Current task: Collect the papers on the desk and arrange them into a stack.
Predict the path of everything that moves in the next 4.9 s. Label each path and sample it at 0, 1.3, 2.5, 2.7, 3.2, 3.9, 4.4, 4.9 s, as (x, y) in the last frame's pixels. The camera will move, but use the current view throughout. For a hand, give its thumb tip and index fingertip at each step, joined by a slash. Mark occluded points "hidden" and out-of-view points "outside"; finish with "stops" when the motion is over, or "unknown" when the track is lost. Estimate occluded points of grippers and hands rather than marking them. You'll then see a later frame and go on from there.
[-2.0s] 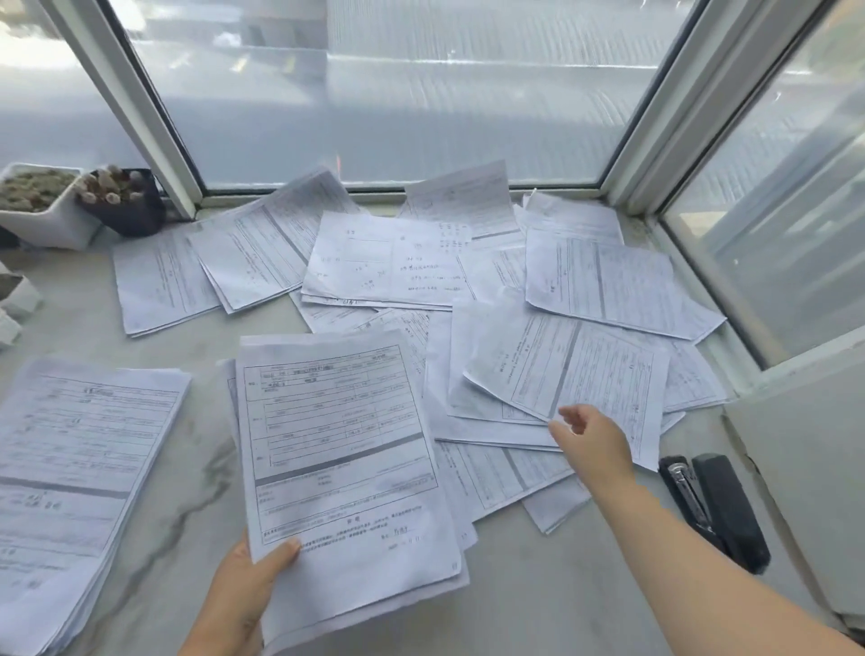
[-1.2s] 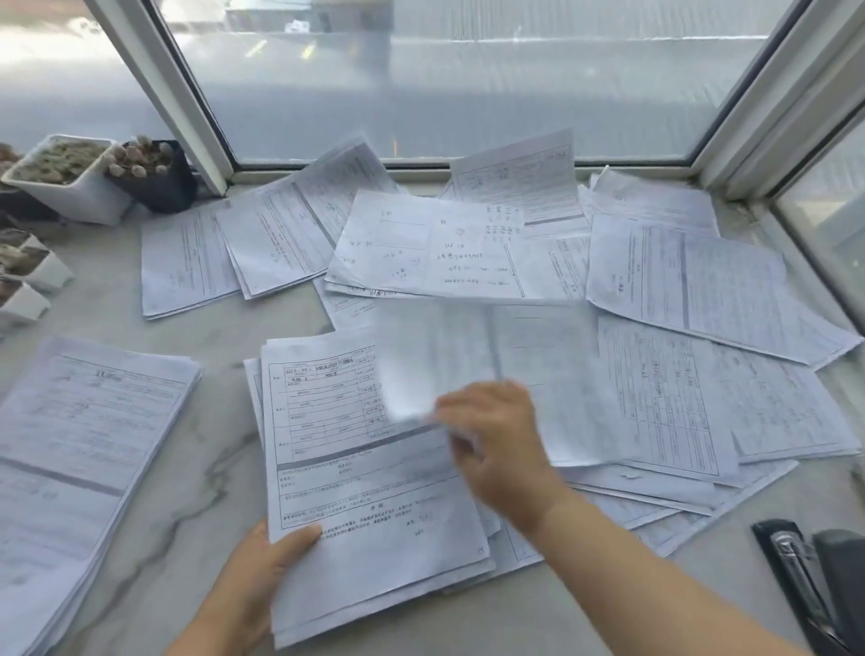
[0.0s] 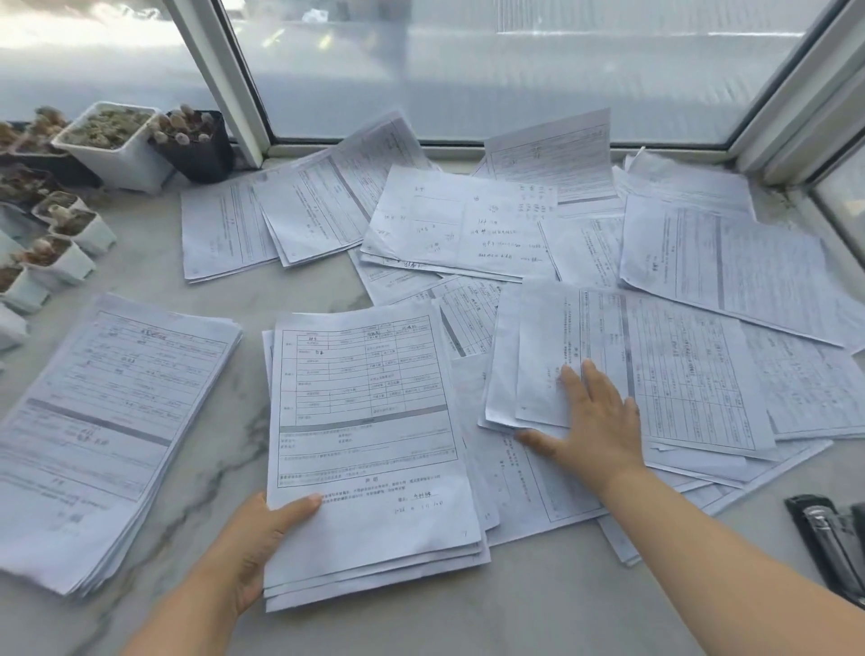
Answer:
stack of printed forms: (372, 446) (351, 484) (354, 487) (352, 483) (337, 492) (303, 504) (277, 518) (290, 506)
printed form sheets: (629, 368) (331, 472) (335, 467) (333, 469) hidden hidden hidden hidden
printed form sheets: (676, 463) (676, 463) (715, 379) (543, 374) (326, 492) (289, 504) hidden hidden
printed form sheets: (547, 480) (547, 480) (547, 480) (547, 480) (547, 480) (567, 422) (245, 556) (260, 516)
left hand: (326, 504)/(331, 487) (306, 525)/(314, 500) (308, 523)/(320, 495) (308, 539)/(320, 503) (286, 535)/(299, 503) (252, 548)/(266, 525) (195, 493)/(253, 491) (230, 562)/(242, 542)
right hand: (517, 425)/(564, 364) (453, 456)/(397, 417) (697, 416)/(670, 361) (549, 443)/(504, 394) (427, 451)/(385, 407) (593, 477)/(561, 430) (378, 534)/(341, 534) (551, 485)/(538, 484)

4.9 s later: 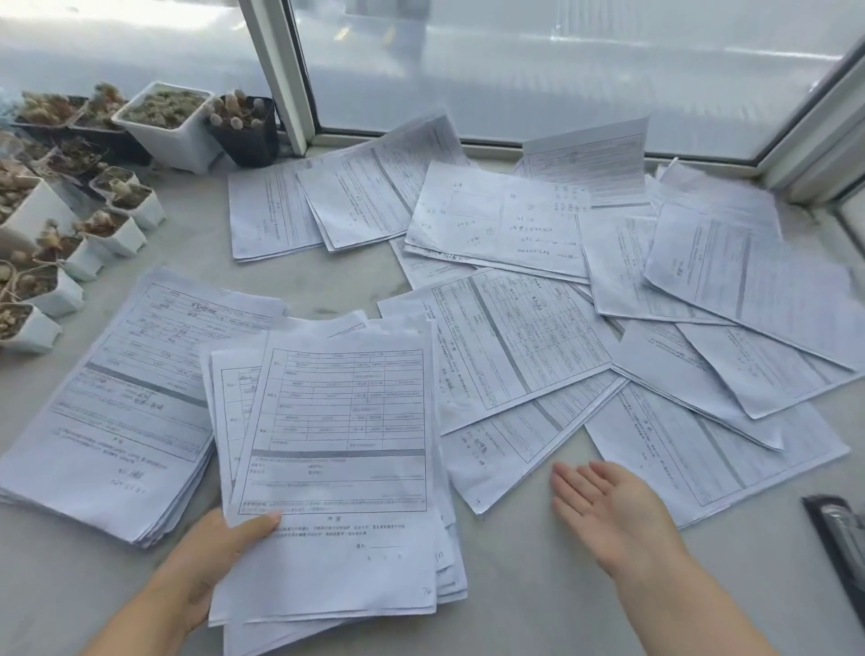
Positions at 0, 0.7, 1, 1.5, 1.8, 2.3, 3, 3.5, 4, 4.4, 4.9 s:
stack of printed forms: (335, 476) (341, 475) (342, 475) (370, 446) (421, 437) (427, 418) (432, 299) (431, 299) (415, 264) (415, 313) (218, 370)
printed form sheets: (338, 473) (340, 466) (340, 466) (370, 442) hidden hidden hidden hidden hidden hidden hidden
printed form sheets: (507, 345) (464, 311) (539, 353) (560, 442) (418, 418) hidden hidden hidden hidden hidden hidden
left hand: (281, 523)/(290, 507) (284, 522)/(295, 500) (283, 522)/(295, 500) (330, 482)/(329, 462) (351, 388)/(384, 411) (381, 442)/(386, 420) (381, 294)/(357, 262) (366, 254)/(344, 287) (364, 301)/(341, 270) (342, 299)/(341, 288) (18, 443)/(33, 408)
right hand: (586, 470)/(569, 470) (485, 324)/(496, 339) (552, 358)/(557, 362) (612, 459)/(595, 449) (475, 426)/(480, 392) (500, 401)/(513, 368) (497, 297)/(505, 258) (490, 298)/(497, 282) (490, 286)/(482, 277) (477, 287)/(480, 295) (259, 361)/(249, 341)

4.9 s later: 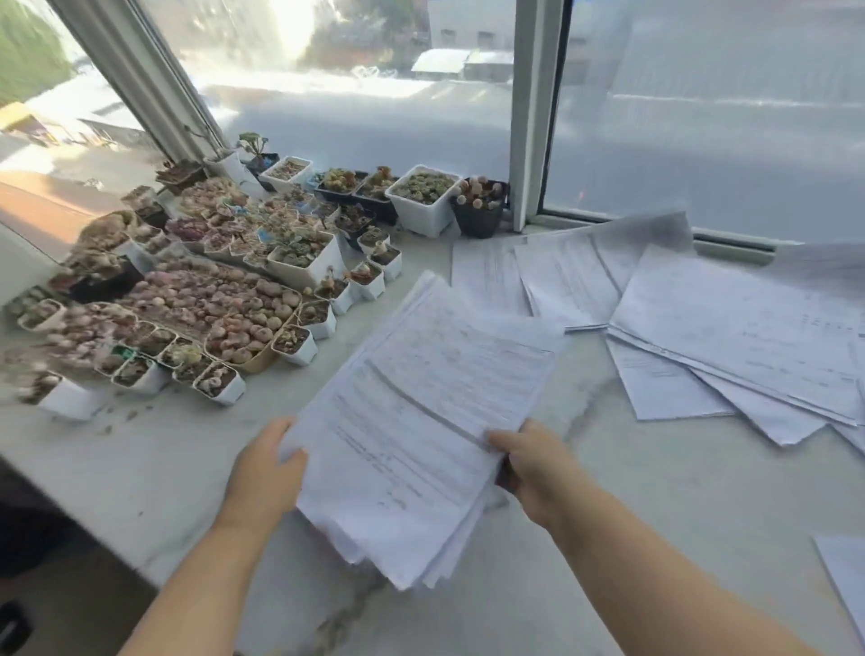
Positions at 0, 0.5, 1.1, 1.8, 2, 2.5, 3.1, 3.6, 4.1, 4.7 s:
stack of printed forms: (422, 422) (373, 412) stops
stack of printed forms: (845, 575) (845, 575) (845, 575) outside outside outside (838, 597) (819, 555) outside outside
printed form sheets: outside outside outside outside outside outside outside (756, 520) hidden hidden
left hand: (297, 453)/(311, 427) (298, 453)/(298, 416) (755, 533)/(752, 503) outside outside outside (667, 529)/(673, 533) (660, 541)/(656, 516) (705, 440)/(731, 405) (633, 439)/(632, 422)
right hand: (480, 437)/(476, 416) (530, 469)/(526, 481) outside outside outside outside (850, 587)/(816, 573) (802, 604)/(818, 649) outside outside

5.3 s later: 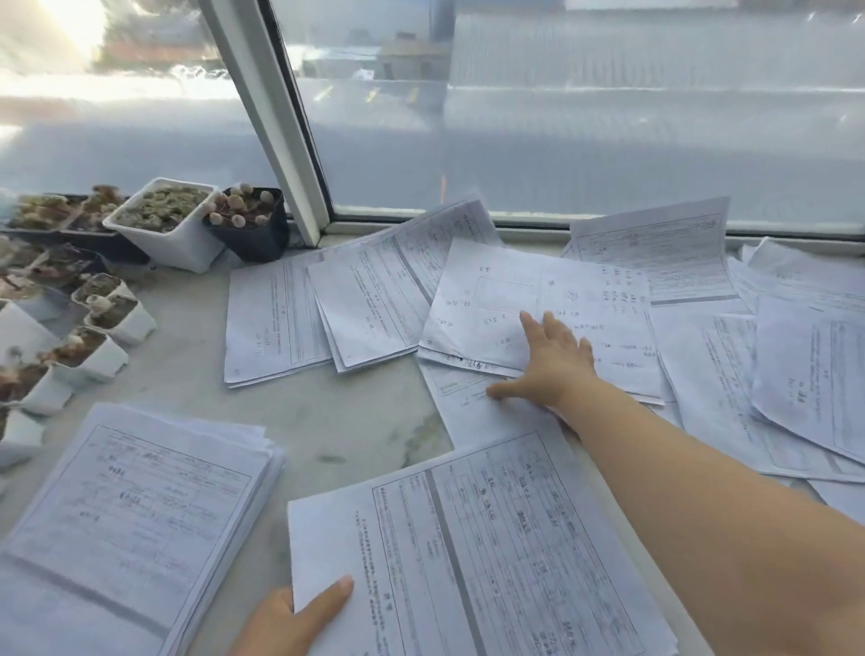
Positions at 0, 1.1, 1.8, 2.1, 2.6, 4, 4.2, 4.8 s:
stack of printed forms: (473, 555) (477, 555) (462, 561) (455, 576) (492, 574) (444, 527) (440, 571) (412, 537)
sheets with handwritten notes: (543, 318) (463, 528) (462, 554) (455, 569) hidden hidden hidden hidden
printed form sheets: (553, 402) (553, 402) (548, 361) (548, 338) (486, 508) (463, 520) hidden hidden
printed form sheets: (392, 284) (392, 284) (392, 284) (392, 284) (392, 284) (423, 291) (417, 412) (403, 538)
left hand: (363, 589)/(365, 603) (365, 513)/(378, 524) (350, 586)/(362, 544) (338, 604)/(353, 566) (339, 521)/(382, 530) (335, 552)/(344, 545) (308, 495)/(348, 515) (335, 547)/(338, 540)
right hand: (487, 387)/(525, 311) (446, 609)/(482, 629) (613, 424)/(591, 363) (612, 387)/(585, 359) outside (408, 317)/(410, 329) (452, 510)/(408, 468) (329, 374)/(358, 294)

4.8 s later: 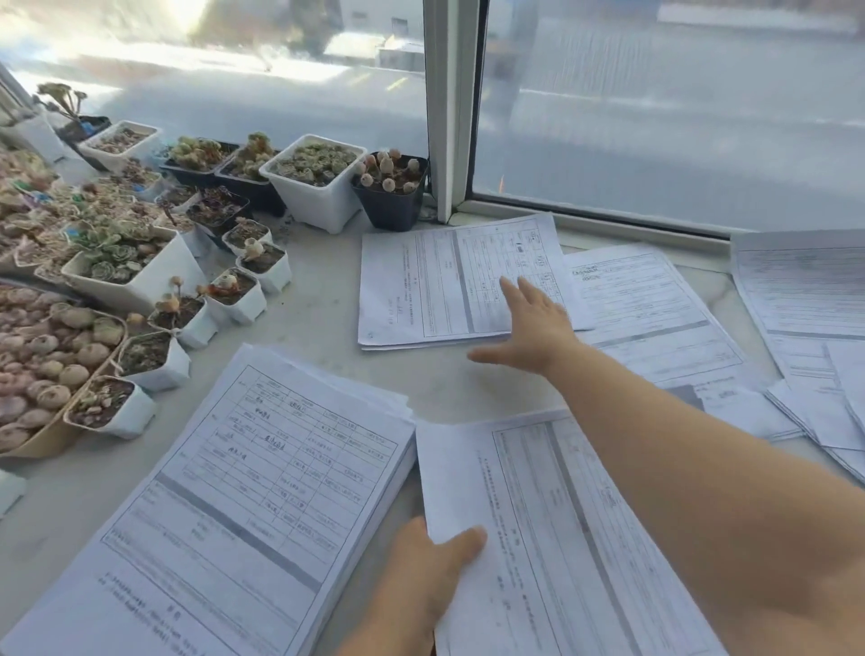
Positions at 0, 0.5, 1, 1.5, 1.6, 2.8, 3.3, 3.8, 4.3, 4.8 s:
stack of printed forms: (568, 541) (543, 514) (603, 599) (542, 593) (541, 600) (641, 557) (707, 552) (791, 546) (741, 459) (627, 515)
printed form sheets: (568, 541) (538, 508) hidden hidden hidden hidden hidden hidden hidden hidden
printed form sheets: (462, 281) (456, 262) (586, 431) (584, 610) (585, 617) hidden hidden hidden hidden hidden
printed form sheets: (649, 322) (649, 322) (649, 322) (649, 322) (649, 353) (675, 557) hidden hidden hidden hidden
left hand: (480, 534)/(479, 527) (494, 529)/(483, 520) (435, 452)/(482, 478) (434, 592)/(423, 547) (429, 598)/(426, 561) (566, 604)/(595, 610) unknown
right hand: (469, 353)/(503, 275) (507, 310)/(494, 284) (681, 491)/(625, 439) (672, 462)/(688, 387) (666, 455)/(689, 363) outside/(550, 618) unknown

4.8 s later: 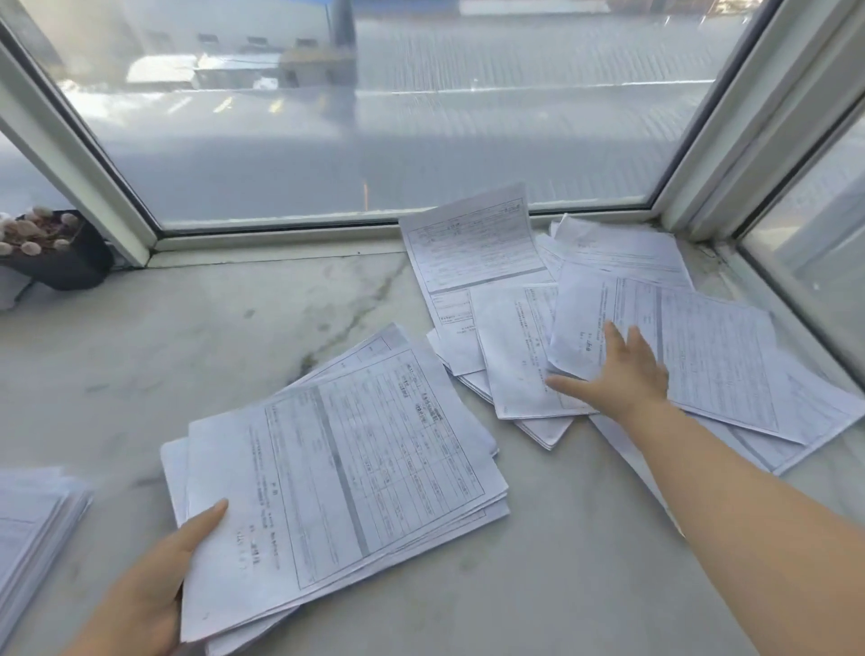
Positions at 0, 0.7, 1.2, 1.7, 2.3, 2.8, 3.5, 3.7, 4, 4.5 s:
stack of printed forms: (338, 487) (320, 499) (322, 489) (326, 485) (330, 485) (308, 494) (322, 501) (378, 552) (390, 544) (382, 537)
printed form sheets: (673, 349) (468, 383) (319, 482) (326, 477) (318, 486) hidden hidden hidden hidden hidden
printed form sheets: (520, 352) (520, 352) (520, 352) (590, 343) (497, 370) (295, 487) (316, 490) hidden hidden hidden
printed form sheets: (534, 426) (534, 426) (534, 426) (534, 426) (534, 426) (534, 426) (484, 380) (395, 483) (380, 522) (366, 524)
printed form: (470, 264) (470, 264) (470, 264) (470, 264) (470, 264) (470, 264) (471, 297) (418, 353) (402, 385) (407, 372)
left hand: (228, 513)/(242, 520) (200, 469)/(254, 486) (226, 536)/(239, 522) (233, 530)/(247, 522) (223, 504)/(243, 511) (198, 550)/(219, 532) (218, 558)/(239, 536) (270, 537)/(278, 541) (270, 554)/(286, 539) (274, 556)/(285, 541)
right hand: (548, 377)/(610, 326) (431, 467)/(408, 417) (431, 434)/(473, 359) (518, 383)/(527, 367) (460, 430)/(434, 396) (316, 503)/(339, 448) (511, 425)/(491, 402) (361, 608)/(334, 551) (246, 640)/(280, 566) (401, 512)/(408, 398)

